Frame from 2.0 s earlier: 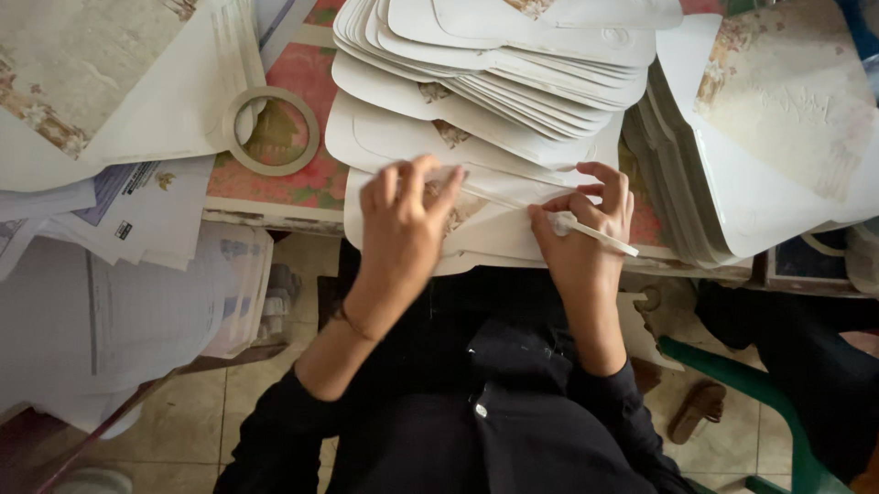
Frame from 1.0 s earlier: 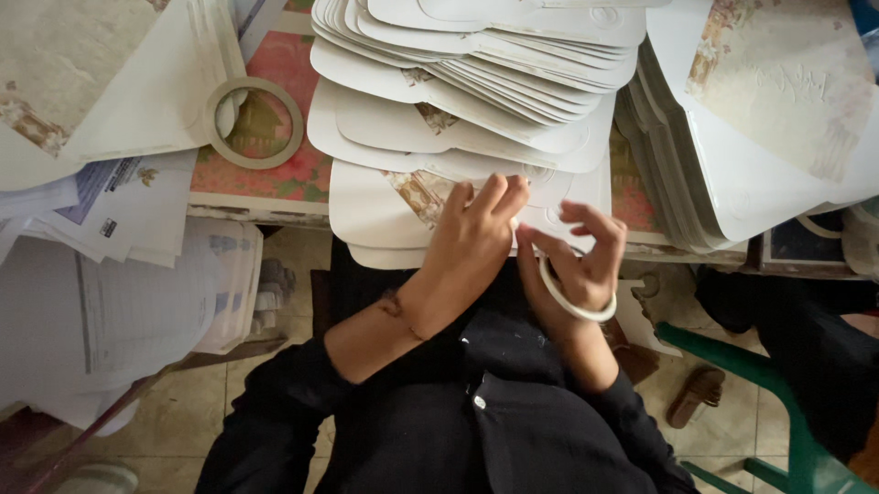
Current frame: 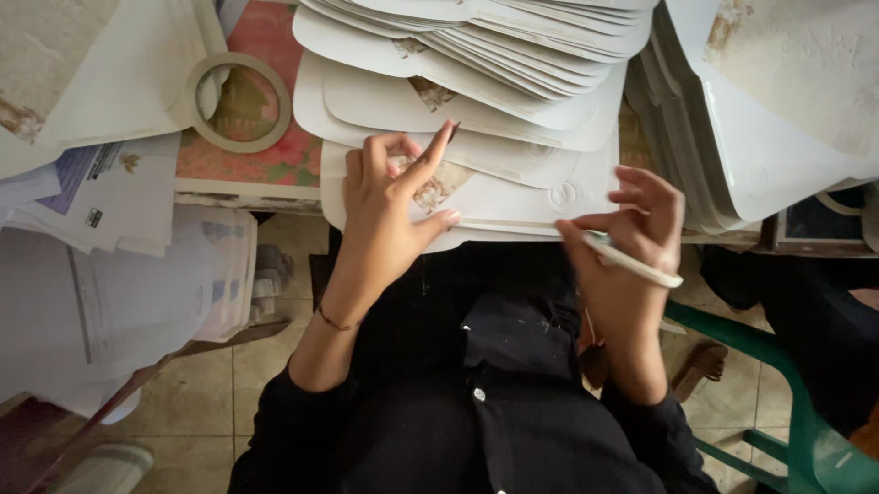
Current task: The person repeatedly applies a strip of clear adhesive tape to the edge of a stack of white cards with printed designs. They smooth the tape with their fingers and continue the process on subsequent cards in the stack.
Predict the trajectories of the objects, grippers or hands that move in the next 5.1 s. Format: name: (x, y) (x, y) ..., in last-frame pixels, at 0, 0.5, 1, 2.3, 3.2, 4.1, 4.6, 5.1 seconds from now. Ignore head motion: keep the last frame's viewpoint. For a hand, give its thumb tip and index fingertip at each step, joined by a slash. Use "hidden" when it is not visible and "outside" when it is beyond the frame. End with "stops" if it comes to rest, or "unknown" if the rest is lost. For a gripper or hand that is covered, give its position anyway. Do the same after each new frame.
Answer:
thin white tape roll: (633, 261) (641, 271) (623, 235) (535, 268) (652, 266) (612, 226) (596, 242) (585, 260)
left hand: (450, 222)/(451, 123) (545, 247)/(568, 174) (457, 142)/(508, 100) (448, 219)/(441, 119) (442, 142)/(486, 109) (437, 148)/(495, 109) (485, 196)/(498, 180) (471, 181)/(507, 158)
right hand: (560, 216)/(578, 218) (566, 214)/(588, 223) (563, 188)/(571, 193) (468, 224)/(469, 220) (582, 196)/(603, 211) (553, 172)/(552, 176) (540, 187)/(546, 184) (532, 209)/(538, 184)

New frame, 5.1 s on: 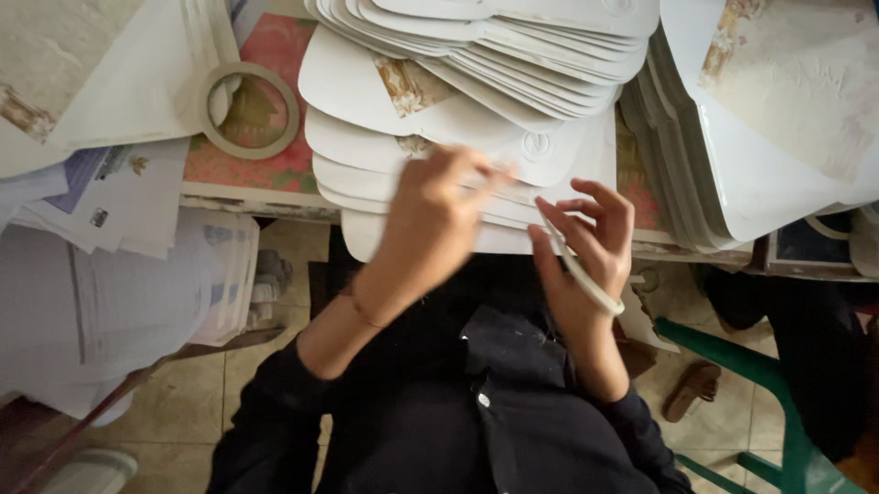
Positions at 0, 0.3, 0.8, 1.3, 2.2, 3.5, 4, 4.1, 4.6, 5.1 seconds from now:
thin white tape roll: (585, 274) (525, 247) (534, 259) (606, 246) (613, 225) (528, 245) (561, 258) (606, 251) (605, 248) (632, 217)
fanned stack of white cards: (483, 44) (483, 44) (483, 44) (483, 44) (493, 27) (486, 45) (486, 45) (486, 45) (486, 45) (486, 18)
left hand: (475, 193)/(511, 173) (424, 178)/(408, 95) (439, 192)/(416, 88) (446, 187)/(428, 87) (452, 87)/(509, 40) (428, 194)/(430, 104) (435, 200)/(436, 108) (435, 199)/(435, 106) (492, 207)/(491, 109) (446, 42)/outside
right hand: (534, 222)/(541, 199) (456, 213)/(449, 203) (474, 213)/(490, 170) (547, 216)/(560, 227) (557, 170)/(572, 178) (462, 211)/(463, 200) (501, 201)/(503, 167) (540, 204)/(553, 199) (540, 213)/(566, 222) (565, 144)/(588, 161)

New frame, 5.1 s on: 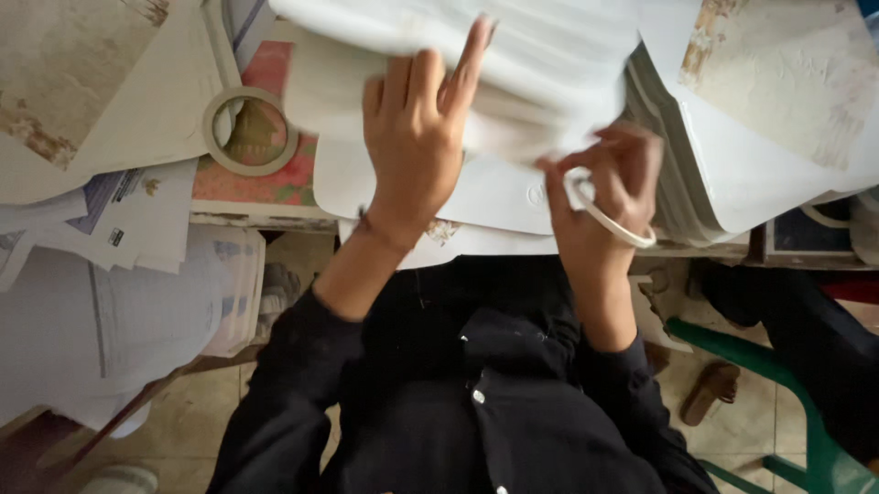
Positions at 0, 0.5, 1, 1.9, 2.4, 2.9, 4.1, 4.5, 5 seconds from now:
thin white tape roll: (611, 217) (583, 254) (564, 269) (602, 258) (605, 259) (603, 231) (508, 254) (588, 251) (594, 265)
fanned stack of white cards: (464, 38) (469, 69) stops
left hand: (426, 62)/(481, 20) (489, 219)/(507, 201) (444, 197)/(480, 167) (428, 221)/(430, 138) (509, 253)/(540, 189) (465, 147)/(514, 114) (423, 212)/(420, 126) (436, 215)/(422, 125) (535, 210)/(525, 146)
right hand: (543, 150)/(566, 166) (533, 211)/(539, 210) (507, 224)/(509, 210) (535, 220)/(556, 220) (532, 217)/(559, 226) (545, 182)/(556, 189) (448, 222)/(449, 216) (521, 218)/(536, 223) (534, 226)/(549, 237)

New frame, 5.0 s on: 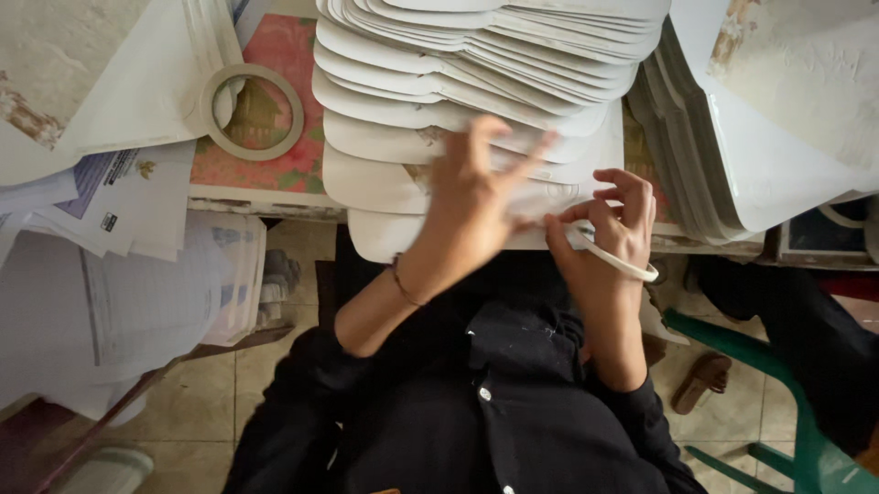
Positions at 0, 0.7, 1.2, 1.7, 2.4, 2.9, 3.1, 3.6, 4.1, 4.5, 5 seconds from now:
thin white tape roll: (615, 257) (619, 219) (599, 245) (595, 266) (526, 247) (617, 253) (608, 252) (650, 225) (625, 229) (602, 278) (541, 251)
fanned stack of white cards: (490, 49) (490, 49) (490, 49) (490, 49) (490, 49) (490, 49) (490, 49) outside (491, 45) stops
left hand: (554, 198)/(549, 130) (498, 166)/(520, 150) (512, 187)/(542, 155) (529, 173)/(544, 155) (453, 198)/(389, 87) (452, 196)/(425, 91) (496, 198)/(475, 94) (453, 11)/outside (517, 190)/(534, 172) (526, 197)/(545, 174) (432, 190)/(423, 96)
right hand: (553, 215)/(568, 227) (565, 172)/(572, 171) (550, 184)/(553, 190) (542, 201)/(550, 199) (465, 211)/(463, 202) (554, 212)/(568, 221) (554, 217)/(565, 228) (597, 142)/(617, 152) (571, 182)/(579, 180) (546, 212)/(559, 216) (475, 216)/(477, 205)

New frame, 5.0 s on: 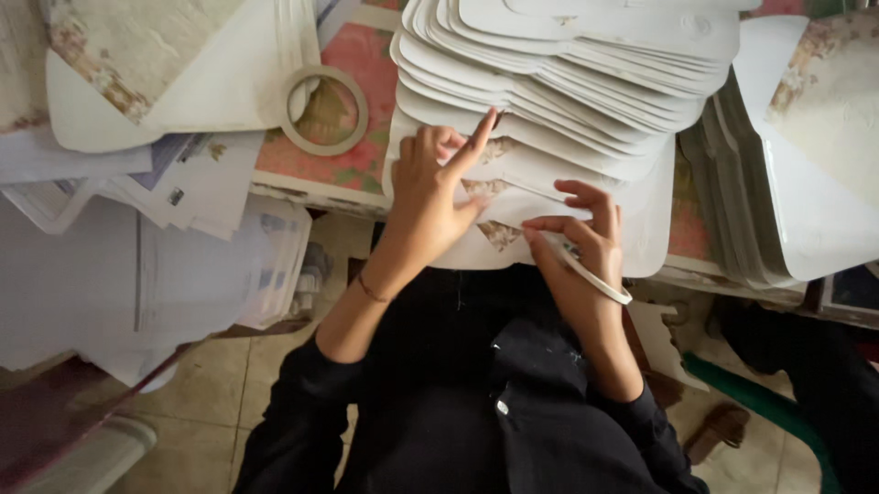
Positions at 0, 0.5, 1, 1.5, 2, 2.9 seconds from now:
thin white tape roll: (591, 273) (606, 285) (659, 286) (702, 251) (665, 271) (572, 269)
fanned stack of white cards: (560, 74) (560, 74) (560, 74) (568, 32) (562, 75) (562, 75)
left hand: (483, 203)/(493, 113) (493, 221)/(500, 112) (547, 234)/(565, 133) (544, 58)/(634, 34) (571, 218)/(591, 200) (493, 218)/(504, 115)
right hand: (529, 231)/(531, 222) (554, 227)/(560, 209) (601, 244)/(620, 243) (656, 177)/(667, 183) (619, 216)/(622, 213) (516, 226)/(522, 218)

